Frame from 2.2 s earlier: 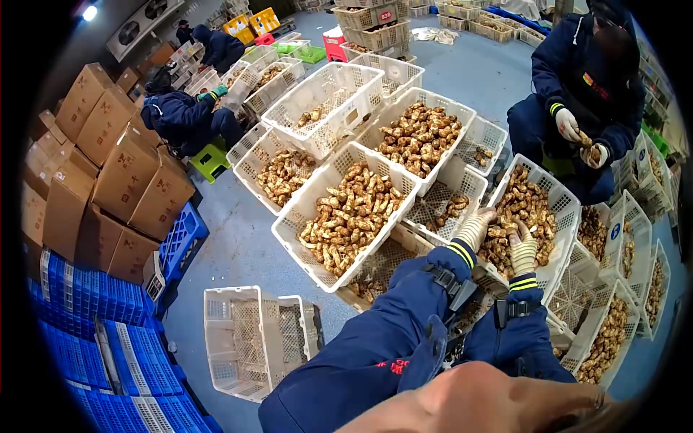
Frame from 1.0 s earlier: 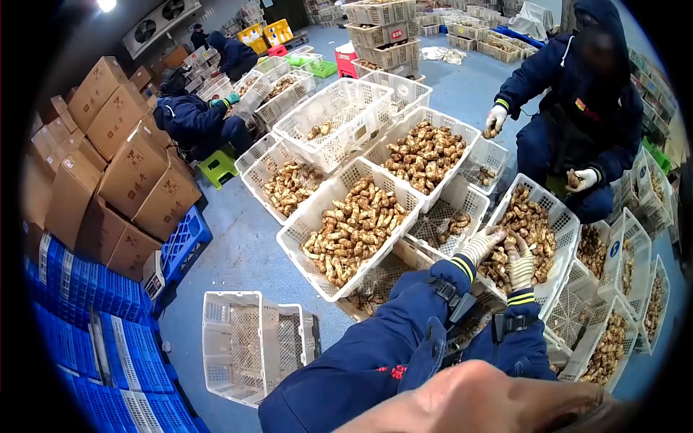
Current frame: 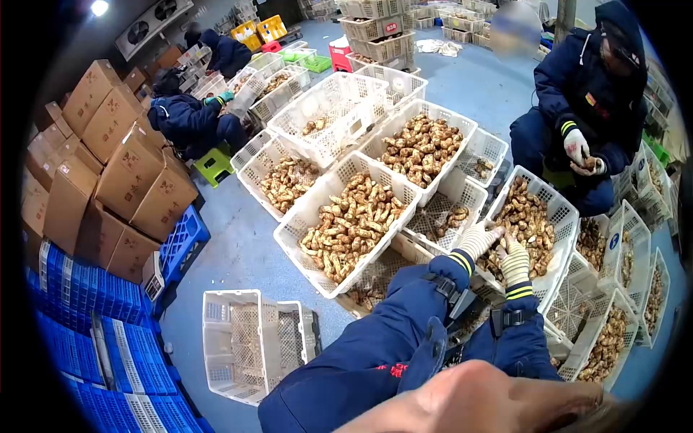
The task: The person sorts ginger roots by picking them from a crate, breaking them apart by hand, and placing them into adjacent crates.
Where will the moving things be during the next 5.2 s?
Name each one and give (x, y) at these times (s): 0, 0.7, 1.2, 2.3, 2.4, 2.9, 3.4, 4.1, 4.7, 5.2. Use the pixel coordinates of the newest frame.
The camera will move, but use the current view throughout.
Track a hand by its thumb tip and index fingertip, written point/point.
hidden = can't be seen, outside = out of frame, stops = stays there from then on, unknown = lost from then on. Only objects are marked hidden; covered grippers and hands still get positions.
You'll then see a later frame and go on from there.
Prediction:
knobby brown ginger root: (499, 235) (507, 239) (528, 248) (546, 257) (546, 256) (529, 235) (527, 233) (525, 229) (518, 229) (517, 229)
left hand: (502, 228)/(491, 227) (498, 221)/(498, 227) (525, 234)/(521, 233) (545, 256)/(542, 244) (540, 250)/(540, 243) (525, 227)/(527, 229) (522, 230)/(524, 231) (518, 226)/(521, 228) (510, 224)/(515, 227) (511, 224)/(514, 227)
right hand: (498, 249)/(506, 230) (508, 245)/(512, 229) (536, 251)/(532, 250) (552, 261)/(547, 259) (555, 263)/(546, 262) (539, 262)/(533, 256) (539, 263)/(542, 251) (531, 263)/(527, 264) (525, 269)/(526, 258) (521, 268)/(522, 256)

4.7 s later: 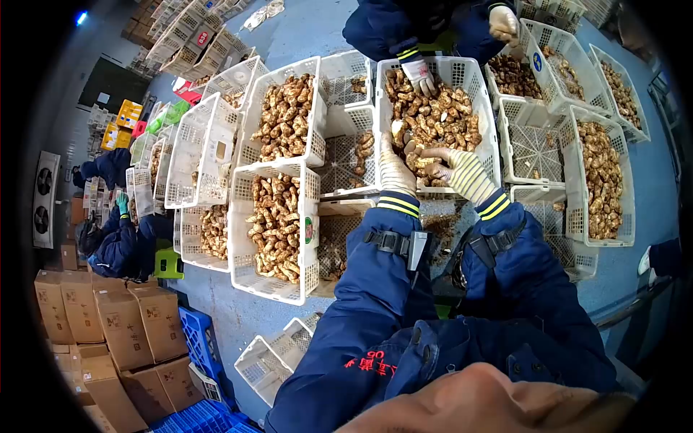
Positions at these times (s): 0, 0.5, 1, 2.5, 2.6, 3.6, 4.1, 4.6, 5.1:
knobby brown ginger root: (398, 130) (398, 130) (412, 132) (413, 137) (413, 136) (447, 150) (388, 138) (332, 149) (337, 185)
left hand: (383, 133)/(395, 130) (384, 132)/(396, 129) (400, 129)/(413, 130) (379, 130)/(403, 123) (392, 128)/(410, 123) (435, 148)/(443, 147) (398, 134)/(401, 138) (342, 146)/(348, 147) (345, 188)/(348, 193)
right hand: (428, 169)/(425, 153) (422, 172)/(419, 154) (446, 143)/(438, 133) (440, 143)/(433, 143) (447, 138)/(437, 140) (458, 124)/(440, 117) (437, 144)/(432, 135) (430, 141)/(426, 142) (430, 145)/(425, 144)

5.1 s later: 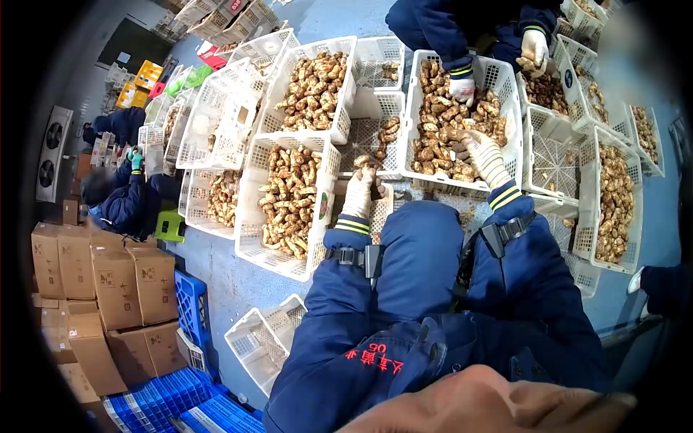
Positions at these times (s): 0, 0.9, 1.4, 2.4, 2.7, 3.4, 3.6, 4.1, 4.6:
small tan ginger piece: (458, 137) (549, 143) (612, 206) hidden hidden hidden hidden hidden hidden
pale tan ginger piece: hidden hidden hidden (516, 160) (619, 167) hidden hidden hidden hidden
knobby brown ginger root: hidden hidden hidden hidden hidden hidden (488, 121) (447, 129) (404, 115)
left hand: (371, 167)/(373, 172) (428, 118)/(434, 117) (429, 126)/(435, 130) (477, 147)/(481, 142) (426, 128)/(427, 122) (426, 124)/(427, 118) (427, 122)/(425, 117) (452, 129)/(455, 137) (427, 119)/(421, 118)
right hand: (462, 138)/(456, 136) (561, 155)/(552, 148) (618, 210)/(615, 206) (518, 173)/(522, 151) (605, 167)/(600, 159) (479, 130)/(485, 121) (479, 128)/(483, 122) (457, 119)/(448, 116) (464, 171)/(469, 163)

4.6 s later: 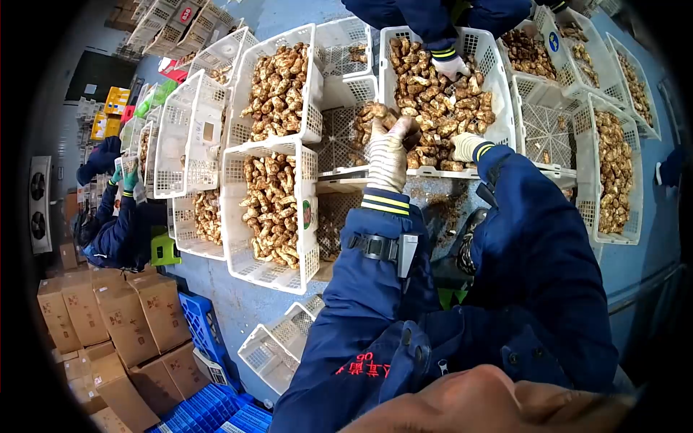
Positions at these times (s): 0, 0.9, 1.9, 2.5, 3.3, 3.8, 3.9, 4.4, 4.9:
knobby brown ginger root: (375, 113) (346, 147) hidden hidden hidden hidden hidden hidden hidden
elongated tan ginger root: hidden (456, 114) (449, 136) (439, 130) (439, 129) (433, 127) (428, 125) (423, 131) (425, 131)
left hand: (403, 115)/(396, 113) (340, 142)/(346, 136) (438, 141)/(433, 120) (437, 139)/(437, 121) (433, 145)/(432, 115) (419, 132)/(419, 115) (422, 133)/(418, 116) (425, 136)/(417, 123) (403, 127)/(417, 119)
right hand: (452, 156)/(457, 145) (474, 113)/(453, 107) (449, 159)/(446, 122) (443, 156)/(441, 119) (438, 150)/(443, 113) (442, 148)/(445, 121) (444, 145)/(443, 121) (438, 152)/(437, 135) (440, 145)/(448, 118)

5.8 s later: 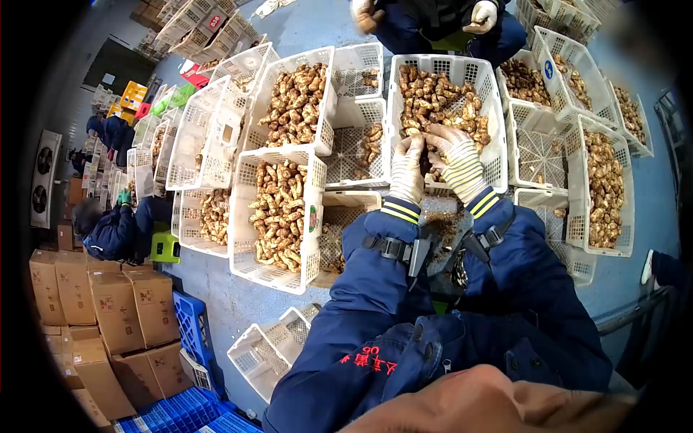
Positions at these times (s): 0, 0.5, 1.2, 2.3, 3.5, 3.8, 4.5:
elongated tan ginger root: (422, 141) (428, 141) (425, 146) (415, 160) hidden hidden hidden
thick tan ginger root: hidden hidden hidden hidden (441, 129) (425, 147) (431, 136)
left hand: (415, 136)/(419, 134) (412, 136)/(420, 132) (428, 142)/(425, 138) (408, 145)/(409, 146) (403, 130)/(396, 125) (410, 129)/(417, 127) (412, 120)/(425, 119)
right hand: (430, 155)/(429, 136) (453, 138)/(448, 133) (432, 157)/(436, 144) (461, 127)/(459, 118) (439, 139)/(444, 115) (439, 149)/(428, 132) (444, 144)/(433, 124)

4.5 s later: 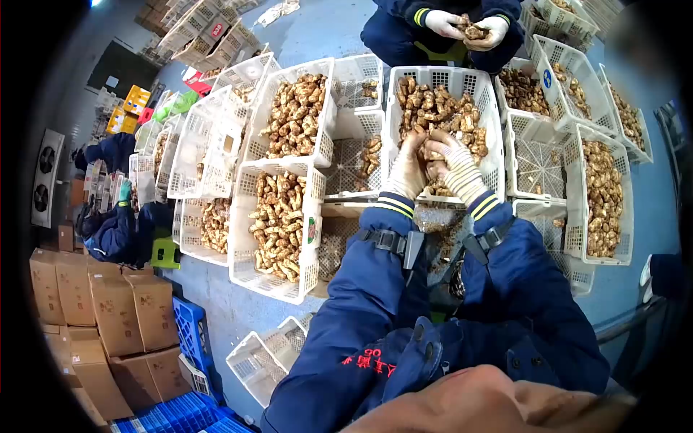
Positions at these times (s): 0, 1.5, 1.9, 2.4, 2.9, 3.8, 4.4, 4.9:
thick tan ginger root: (427, 150) (431, 149) (426, 145) (428, 147) (440, 128) (550, 136) hidden hidden
small brown ginger piece: hidden hidden hidden hidden hidden hidden (478, 132) (446, 162)
left hand: (408, 135)/(422, 133) (416, 149)/(414, 123) (415, 149)/(409, 121) (416, 151)/(412, 119) (395, 141)/(399, 131) (394, 140)/(399, 141) (402, 137)/(402, 134) (442, 172)/(436, 143)
right hand: (439, 158)/(429, 138) (449, 143)/(451, 124) (437, 144)/(436, 135) (442, 139)/(431, 147) (436, 146)/(440, 127) (553, 143)/(543, 142) (476, 146)/(479, 144) (452, 170)/(452, 163)

